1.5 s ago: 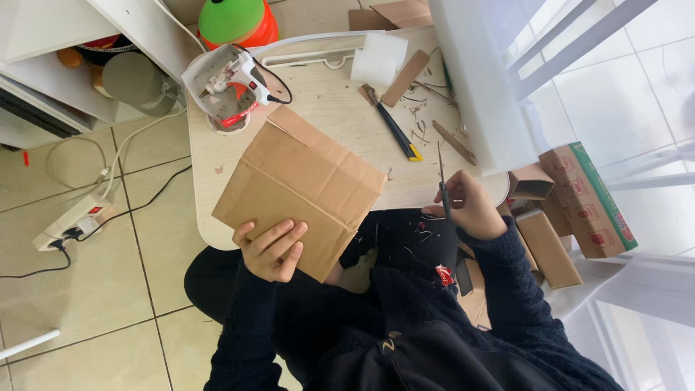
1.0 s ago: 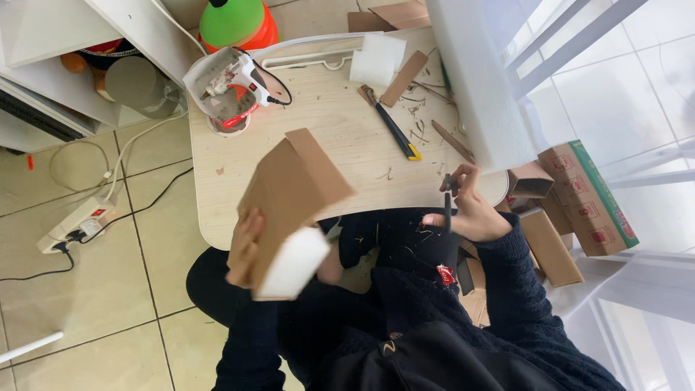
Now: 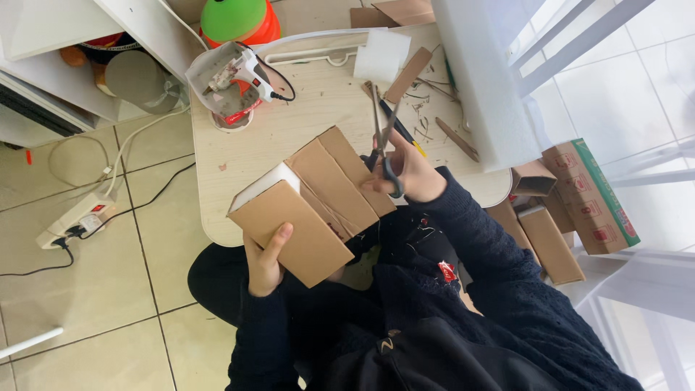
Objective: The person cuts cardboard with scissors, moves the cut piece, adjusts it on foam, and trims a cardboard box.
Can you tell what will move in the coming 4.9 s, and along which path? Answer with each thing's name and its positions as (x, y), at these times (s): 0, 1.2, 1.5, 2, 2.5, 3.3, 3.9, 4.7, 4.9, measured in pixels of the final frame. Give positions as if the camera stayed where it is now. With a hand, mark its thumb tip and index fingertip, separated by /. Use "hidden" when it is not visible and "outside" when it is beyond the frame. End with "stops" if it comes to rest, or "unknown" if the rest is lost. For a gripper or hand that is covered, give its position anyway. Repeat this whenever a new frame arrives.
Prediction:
folded cardboard box with white foam insert: (311, 204) (309, 202) (324, 207) (298, 190) (289, 183) (288, 202) (267, 200) (291, 177) (291, 175)
scissors with dark teal handles: (382, 147) (428, 172) (389, 164) (420, 195) (415, 235) (408, 223) (412, 219) (374, 213) (374, 211)
left hand: (292, 229)/(263, 201) (282, 231)/(268, 217) (267, 220)/(289, 202) (249, 210)/(260, 204) (244, 208)/(245, 200) (240, 214)/(245, 208) (230, 210)/(242, 205) (237, 198)/(250, 188) (240, 197)/(248, 188)
right hand: (368, 197)/(376, 156) (390, 206)/(405, 168) (366, 208)/(349, 177) (423, 248)/(404, 191) (425, 282)/(416, 240) (421, 251)/(409, 230) (422, 263)/(403, 230) (383, 257)/(374, 213) (383, 254)/(375, 209)

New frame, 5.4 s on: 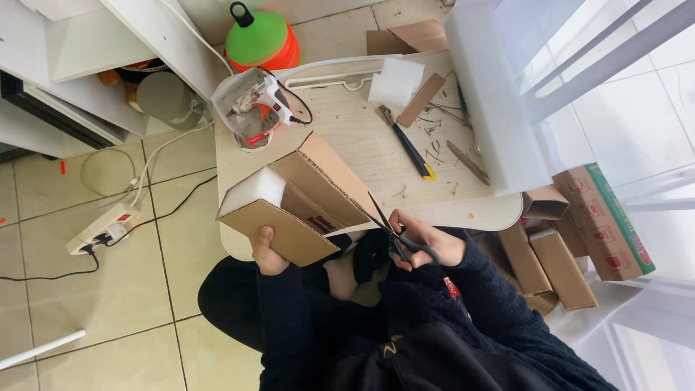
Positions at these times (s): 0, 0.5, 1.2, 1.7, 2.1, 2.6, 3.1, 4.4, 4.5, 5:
folded cardboard box with white foam insert: (299, 201) (316, 211) (318, 214) (316, 211) (316, 213) (318, 215) (320, 221) stops
left hand: (260, 224)/(262, 212) (277, 224)/(274, 214) (296, 231)/(275, 216) (281, 221)/(282, 216) (284, 227)/(275, 220) (290, 231)/(281, 224) (299, 251)/(278, 231) (319, 249)/(297, 228) (318, 252)/(294, 230) (327, 254)/(294, 226)
right hand: (412, 277)/(396, 240) (390, 273)/(398, 228) (390, 266)/(403, 226) (388, 263)/(397, 226) (385, 261)/(395, 226) (384, 257)/(396, 227) (388, 261)/(395, 221) (380, 263)/(381, 188) (378, 264)/(379, 191) (373, 267)/(380, 187)

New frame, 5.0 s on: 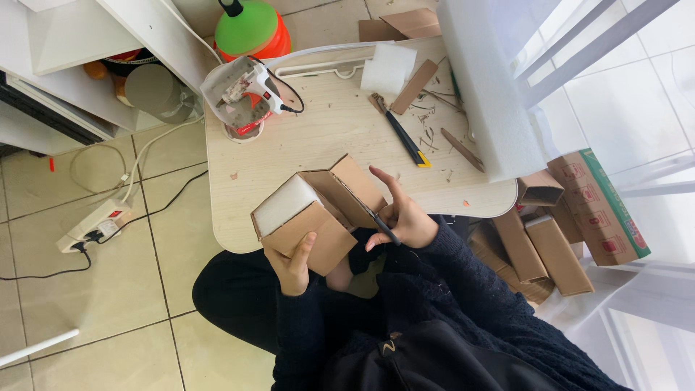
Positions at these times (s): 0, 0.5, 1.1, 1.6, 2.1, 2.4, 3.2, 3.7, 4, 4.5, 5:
folded cardboard box with white foam insert: (317, 213) (320, 214) (321, 212) (320, 210) (321, 212) (318, 215) (330, 220) (327, 221) (330, 221) (326, 222) (324, 221)
scissors with dark teal handles: (376, 218) (375, 217) (377, 210) (377, 202) (377, 202) (380, 203) (382, 206) (377, 204) (380, 205) (376, 202) (371, 198)
left hand: (321, 243)/(286, 215) (321, 236)/(277, 211) (320, 243)/(280, 214) (320, 247)/(283, 216) (320, 253)/(288, 220) (312, 256)/(280, 231) (312, 250)/(299, 229) (315, 249)/(300, 230) (319, 250)/(301, 230) (310, 250)/(292, 229) (310, 246)/(297, 232)
right hand: (368, 255)/(373, 174) (366, 254)/(369, 182) (371, 242)/(373, 177) (368, 241)/(372, 162) (376, 241)/(373, 174) (389, 241)/(367, 174) (389, 249)/(366, 176) (373, 249)/(374, 175) (372, 247)/(377, 174) (372, 242)/(376, 182) (367, 235)/(374, 179)

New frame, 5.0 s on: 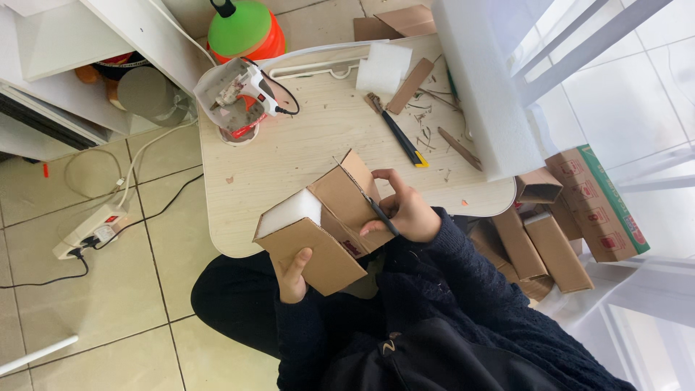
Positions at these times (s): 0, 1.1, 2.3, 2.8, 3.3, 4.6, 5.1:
folded cardboard box with white foam insert: (321, 225) (311, 215) (243, 221) (292, 217) (321, 219) (331, 216) (329, 211)
scissors with dark teal handles: (369, 200) (411, 172) stops
long brown cardboard strip: hidden (355, 234) (354, 221) (441, 119) (442, 124) stops
left hand: (308, 251)/(294, 237) (300, 225)/(269, 200) (227, 244)/(220, 239) (276, 237)/(263, 230) (310, 241)/(287, 229) (328, 233)/(294, 206) (327, 227)/(292, 200)
right hand: (365, 238)/(372, 180) (410, 212)/(431, 173) (363, 241)/(380, 245) (443, 155)/(456, 148) (367, 195)/(365, 192) (346, 171)/(346, 155) (353, 143)/(346, 153)

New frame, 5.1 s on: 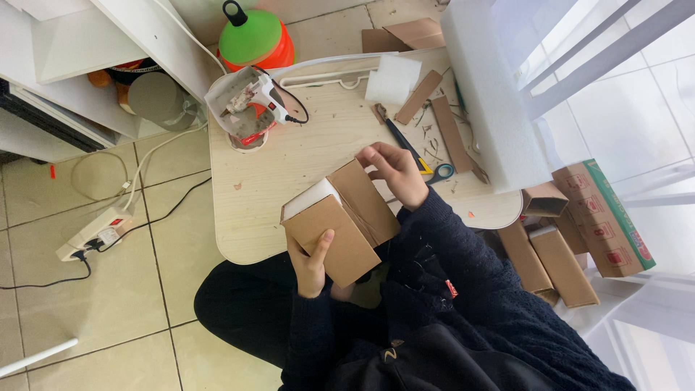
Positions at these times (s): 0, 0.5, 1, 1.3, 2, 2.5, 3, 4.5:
folded cardboard box with white foam insert: (338, 220) (317, 207) (344, 197) (345, 207) (344, 199) (328, 202) (338, 201) (342, 219)
left hand: (336, 237)/(301, 208) (308, 221)/(277, 203) (330, 229)/(293, 205) (331, 241)/(314, 220) (339, 233)/(317, 219) (334, 231)/(309, 193) (363, 229)/(323, 195) (356, 239)/(316, 212)
right hand: (364, 153)/(357, 163) (378, 208)/(375, 204) (361, 231)/(370, 188) (374, 235)/(374, 187) (348, 206)/(359, 209) (353, 214)/(349, 186) (351, 197)/(358, 186) (399, 217)/(382, 149)

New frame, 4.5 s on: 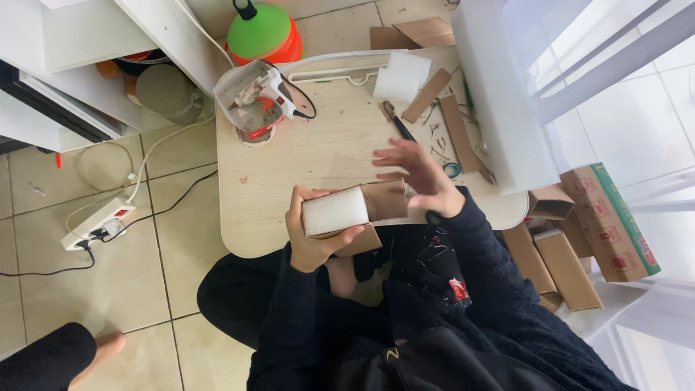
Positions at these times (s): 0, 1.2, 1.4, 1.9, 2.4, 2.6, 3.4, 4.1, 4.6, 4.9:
folded cardboard box with white foam insert: (350, 214) (354, 222) (356, 229) (357, 241) (354, 240) (349, 236) (349, 218) (347, 210) (344, 208) (355, 230)
left hand: (362, 234)/(324, 206) (384, 244)/(339, 208) (388, 254)/(342, 213) (384, 274)/(345, 222) (381, 268)/(339, 224) (380, 260)/(333, 221) (377, 221)/(334, 206) (364, 191)/(333, 188) (378, 227)/(332, 196) (379, 255)/(345, 213)
right hand: (407, 214)/(392, 146) (393, 245)/(379, 187) (388, 262)/(381, 189) (386, 286)/(380, 196) (384, 276)/(371, 206) (390, 253)/(375, 207) (382, 226)/(376, 194) (368, 210)/(370, 190) (372, 232)/(374, 180) (379, 247)/(371, 206)

